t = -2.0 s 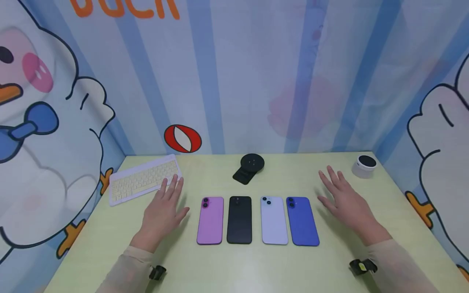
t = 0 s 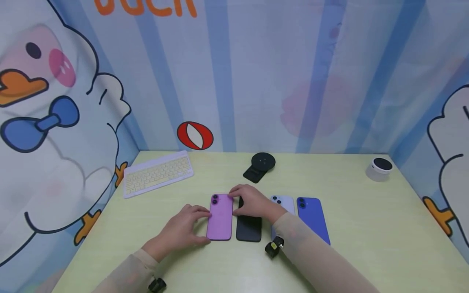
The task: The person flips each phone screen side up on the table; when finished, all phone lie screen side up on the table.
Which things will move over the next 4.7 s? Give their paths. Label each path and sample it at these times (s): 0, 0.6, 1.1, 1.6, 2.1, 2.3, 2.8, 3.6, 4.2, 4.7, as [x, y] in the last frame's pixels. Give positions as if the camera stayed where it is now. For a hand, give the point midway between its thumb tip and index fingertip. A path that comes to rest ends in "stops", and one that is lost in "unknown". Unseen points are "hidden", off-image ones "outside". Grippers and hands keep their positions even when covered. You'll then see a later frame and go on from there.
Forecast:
pink phone: [221, 216] [219, 217] [218, 216] [220, 216] [219, 214] [218, 213] [213, 213] [210, 213] stops
left hand: [212, 221] [212, 220] [213, 220] [215, 220] [217, 217] [217, 215] [215, 212] [210, 211] [204, 211] [201, 214]
right hand: [230, 199] [229, 198] [229, 197] [229, 196] [226, 195] [224, 195] [218, 194] [217, 194] [219, 199] [219, 199]

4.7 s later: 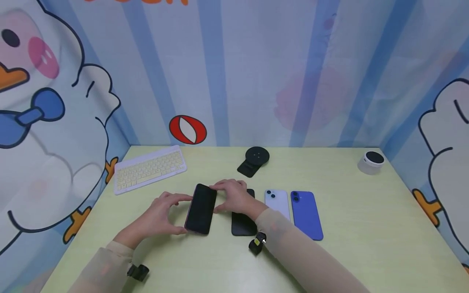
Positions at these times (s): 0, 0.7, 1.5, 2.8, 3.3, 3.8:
left hand: [194, 209] [194, 212] [206, 208] [235, 214] stops
right hand: [213, 194] [214, 195] [233, 192] [252, 195] stops

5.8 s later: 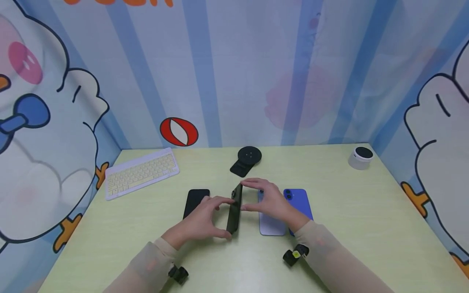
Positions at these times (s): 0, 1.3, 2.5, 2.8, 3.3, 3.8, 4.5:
left hand: [233, 212] [227, 206] [220, 210] [222, 211] [223, 213] [223, 214] [238, 212]
right hand: [240, 191] [231, 191] [236, 196] [240, 197] [241, 197] [241, 197] [265, 195]

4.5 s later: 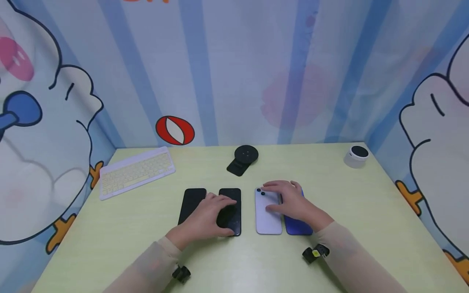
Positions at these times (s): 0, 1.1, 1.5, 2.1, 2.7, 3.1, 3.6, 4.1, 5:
pale lavender phone: [268, 211] [267, 211] [265, 211] [263, 211] [266, 210] [263, 209] [261, 208] [258, 207] [255, 208]
left hand: [235, 211] [255, 214] [254, 213] [253, 213] [258, 214] [260, 212] [260, 208] [257, 207] [248, 206]
right hand: [261, 194] [273, 194] [271, 195] [270, 194] [270, 190] [267, 190] [262, 190] [258, 190] [260, 194]

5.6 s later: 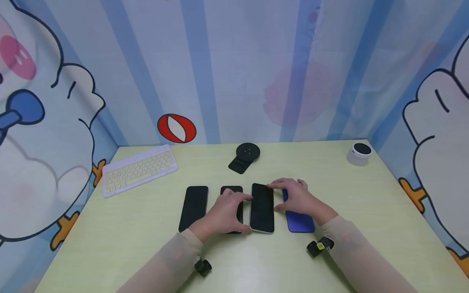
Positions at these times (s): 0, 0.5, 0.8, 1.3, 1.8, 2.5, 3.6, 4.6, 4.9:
left hand: [250, 208] [253, 210] [253, 211] [261, 208] [280, 213] [284, 214] [284, 214] [291, 213] [291, 209]
right hand: [268, 193] [270, 193] [270, 193] [279, 191] [295, 189] [301, 193] [303, 194] [296, 189] [293, 189]

